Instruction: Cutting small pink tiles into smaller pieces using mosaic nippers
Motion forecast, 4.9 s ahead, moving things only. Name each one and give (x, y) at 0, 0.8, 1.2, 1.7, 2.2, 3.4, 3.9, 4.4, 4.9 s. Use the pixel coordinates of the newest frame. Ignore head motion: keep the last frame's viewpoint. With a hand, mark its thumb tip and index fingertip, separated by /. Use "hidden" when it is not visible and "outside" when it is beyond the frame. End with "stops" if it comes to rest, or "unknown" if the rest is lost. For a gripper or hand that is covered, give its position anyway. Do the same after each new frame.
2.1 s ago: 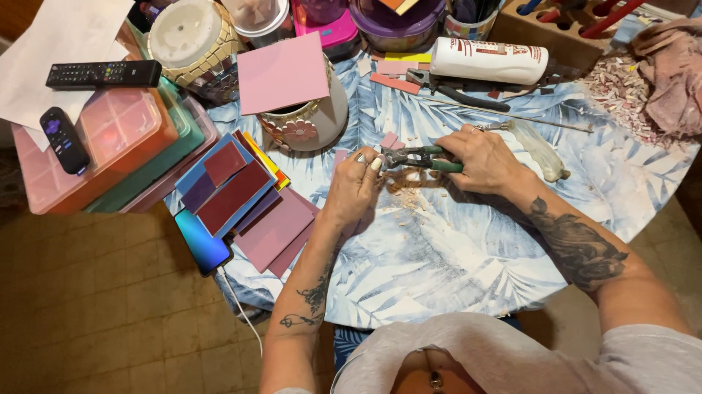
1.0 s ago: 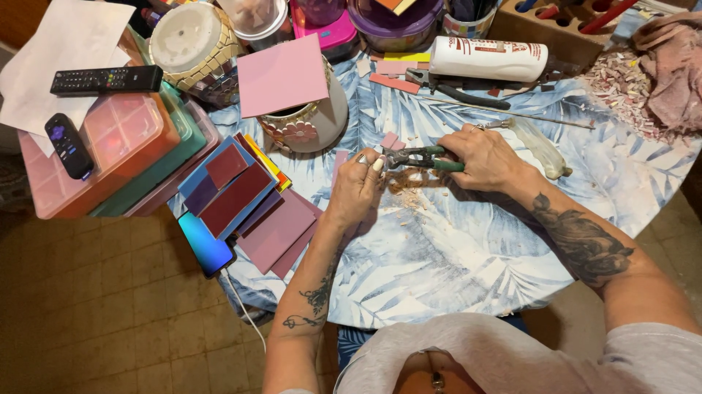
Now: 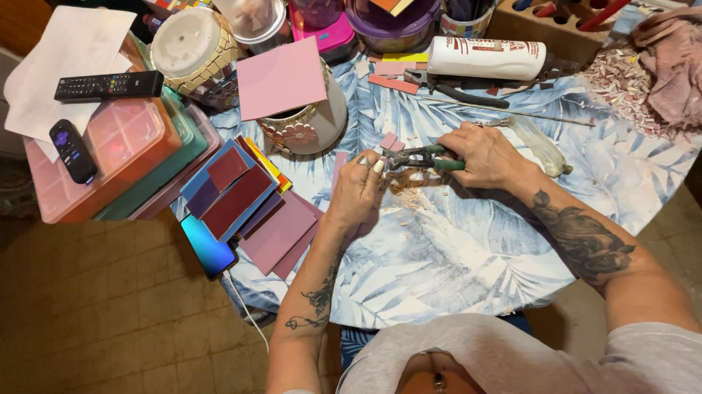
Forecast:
green-handled mosaic nippers: (421, 158) (421, 158) (421, 156) (422, 156) (421, 157) (457, 96) (454, 101) (450, 95) (428, 123)
left hand: (381, 161)/(381, 176) (381, 162)/(384, 173) (379, 162)/(383, 173) (379, 162)/(384, 171) (379, 161)/(383, 172) (364, 155)/(377, 149) (377, 169)/(382, 146) (369, 170)/(378, 146) (370, 158)/(377, 151)
right hand: (440, 164)/(449, 154) (441, 164)/(446, 153) (441, 161)/(447, 153) (442, 165)/(448, 152) (445, 167)/(447, 152) (448, 126)/(438, 123) (447, 129)/(438, 124) (439, 127)/(433, 130) (428, 149)/(428, 143)

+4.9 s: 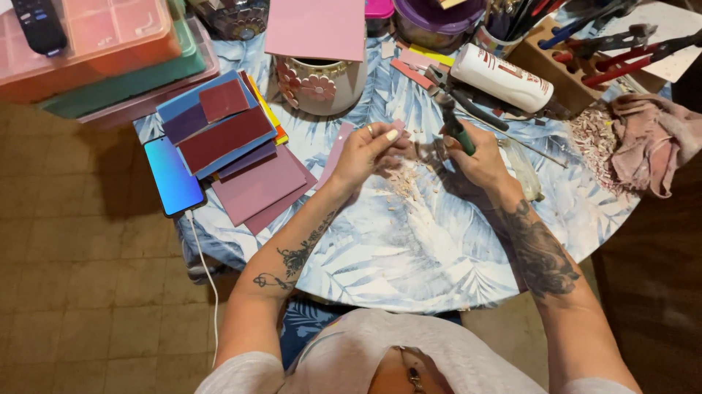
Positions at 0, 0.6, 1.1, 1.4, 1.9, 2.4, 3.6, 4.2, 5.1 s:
green-handled mosaic nippers: (451, 118) (421, 135) (424, 142) (424, 143) (426, 143) (424, 146) stops
left hand: (394, 133)/(401, 129) (379, 122)/(379, 121) (386, 128)/(387, 124) (387, 130)/(388, 126) (391, 131)/(392, 127) (386, 135)/(382, 143) (383, 134)/(378, 149) (386, 132)/(382, 149) (387, 132)/(385, 147)
right hand: (444, 143)/(445, 137) (439, 156)/(431, 131) (442, 160)/(436, 134) (443, 162)/(437, 136) (443, 161)/(437, 138) (443, 167)/(438, 145) (439, 164)/(431, 144) (438, 165)/(433, 150) (437, 164)/(438, 153)

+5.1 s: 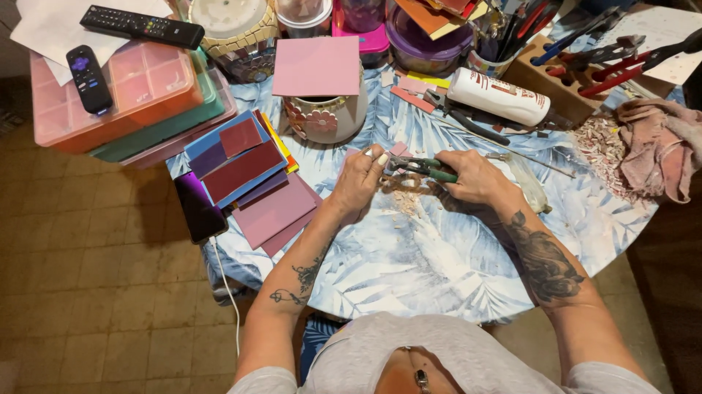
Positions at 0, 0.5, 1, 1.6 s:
green-handled mosaic nippers: (422, 166) (422, 165) (450, 134) (451, 128)
left hand: (383, 156)/(383, 169) (382, 155)/(383, 168) (382, 152)/(371, 139) (352, 135)/(385, 141)
right hand: (438, 182)/(439, 171) (441, 183)/(444, 169) (447, 160)/(448, 156) (442, 150)/(437, 154)

